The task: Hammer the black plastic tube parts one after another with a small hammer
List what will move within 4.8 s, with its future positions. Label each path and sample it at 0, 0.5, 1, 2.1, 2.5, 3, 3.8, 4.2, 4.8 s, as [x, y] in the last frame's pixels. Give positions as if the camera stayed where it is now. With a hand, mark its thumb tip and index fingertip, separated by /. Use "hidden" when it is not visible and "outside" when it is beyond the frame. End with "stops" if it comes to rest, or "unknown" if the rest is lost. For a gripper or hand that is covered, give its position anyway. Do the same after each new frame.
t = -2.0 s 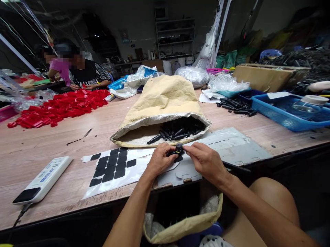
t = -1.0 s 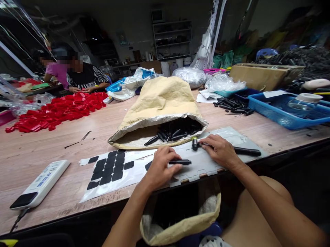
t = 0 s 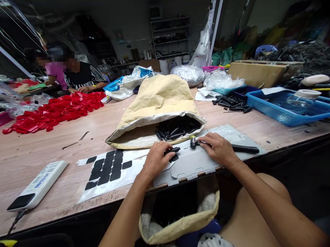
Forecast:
small hammer with black handle: [224, 146] [210, 152] [210, 153] [220, 147] [220, 146] [220, 146] [201, 153] [207, 155] [221, 148]
black plastic tube: hidden hidden hidden hidden hidden [160, 133] [171, 151] stops
left hand: [173, 152]/[173, 150] [173, 155]/[174, 150] [173, 155]/[175, 151] [176, 176]/[177, 168] [158, 134]/[156, 138] [161, 138]/[160, 135] [173, 155]/[173, 151] stops
right hand: [202, 143]/[197, 140] [193, 142]/[187, 137] [188, 147]/[182, 141] [199, 145]/[194, 141] [199, 144]/[195, 141] [199, 144]/[195, 141] [186, 146]/[178, 141] [188, 146]/[181, 142] [199, 145]/[194, 142]

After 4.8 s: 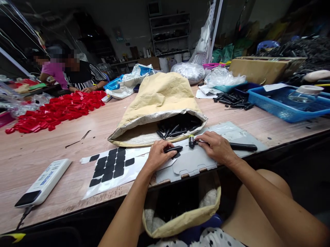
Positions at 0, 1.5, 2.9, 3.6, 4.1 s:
black plastic tube: hidden [173, 149] [173, 149] [190, 189] hidden
left hand: [175, 152]/[174, 149] [176, 151]/[174, 148] [175, 152]/[176, 148] [187, 190]/[192, 184] [183, 163]/[185, 157]

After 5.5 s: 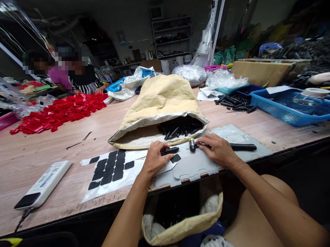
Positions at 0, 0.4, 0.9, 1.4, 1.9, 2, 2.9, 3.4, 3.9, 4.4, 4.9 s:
small hammer with black handle: [223, 146] [222, 147] [204, 158] [214, 150] [223, 146] stops
left hand: [171, 154]/[170, 149] [174, 156]/[173, 152] [174, 156]/[173, 153] [174, 155]/[173, 152] [174, 156]/[174, 154] [174, 156]/[174, 154] [185, 202]/[186, 194] [185, 195]/[184, 193] [185, 196]/[183, 196] [157, 134]/[163, 129] [172, 149]/[171, 145]
right hand: [201, 145]/[197, 143] [200, 143]/[194, 140] [184, 148]/[177, 144] [195, 143]/[189, 139] [201, 145]/[196, 142] stops

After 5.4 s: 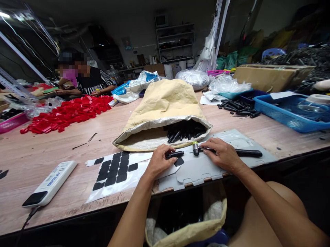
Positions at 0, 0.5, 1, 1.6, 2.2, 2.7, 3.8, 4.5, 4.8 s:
small hammer with black handle: [227, 151] [227, 151] [212, 158] [218, 162] [227, 154] stops
black plastic tube: [175, 154] [178, 156] [178, 156] [178, 156] [178, 156] [185, 168] hidden hidden hidden
left hand: [175, 159]/[176, 153] [179, 158]/[178, 155] [178, 160]/[179, 156] [178, 159]/[179, 156] [176, 152]/[172, 161] [183, 165]/[182, 171] [178, 137]/[175, 134] [179, 158]/[178, 151] [179, 158]/[178, 154]
right hand: [206, 150]/[201, 147] [206, 148]/[200, 146] [191, 151]/[182, 146] [197, 151]/[189, 146] [205, 150]/[199, 146] stops

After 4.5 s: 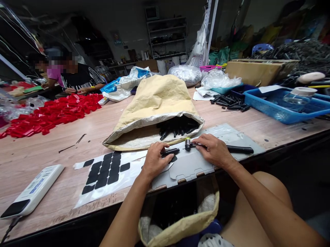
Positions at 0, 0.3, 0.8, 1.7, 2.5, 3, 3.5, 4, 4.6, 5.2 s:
small hammer with black handle: [219, 148] [219, 148] [207, 150] [219, 148] stops
left hand: [172, 154]/[171, 148] [172, 155]/[171, 151] [172, 154]/[173, 151] [172, 153]/[172, 152] [171, 152]/[172, 153] [170, 150]/[172, 153] [170, 150]/[172, 153] [170, 149]/[170, 156] stops
right hand: [198, 145]/[193, 142] [198, 145]/[192, 142] [190, 142]/[182, 138] [198, 142]/[191, 140] [176, 152]/[178, 153] [179, 152]/[179, 145] [177, 152]/[180, 151] [178, 152]/[179, 149] [177, 151]/[178, 153] [188, 148]/[185, 143]

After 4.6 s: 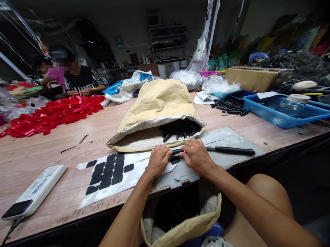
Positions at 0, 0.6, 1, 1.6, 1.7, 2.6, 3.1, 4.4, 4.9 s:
black plastic tube: [176, 152] [174, 152] [173, 152] [193, 210] hidden hidden hidden hidden hidden
black plastic tube: hidden hidden hidden hidden hidden [171, 147] [174, 154] [174, 152] [175, 152]
left hand: [172, 150]/[172, 157] [172, 148]/[172, 157] [171, 148]/[168, 159] [191, 215]/[193, 213] [187, 217]/[189, 211] [173, 149]/[171, 147] [175, 158]/[175, 154] [172, 152]/[174, 155] [172, 149]/[169, 159]
right hand: [180, 153]/[181, 154] [191, 149]/[188, 144] [203, 147]/[203, 144] [203, 147]/[203, 145] [203, 147]/[203, 145] [204, 149]/[201, 144] [203, 145]/[197, 142] [203, 147]/[199, 145] [203, 148]/[199, 145]

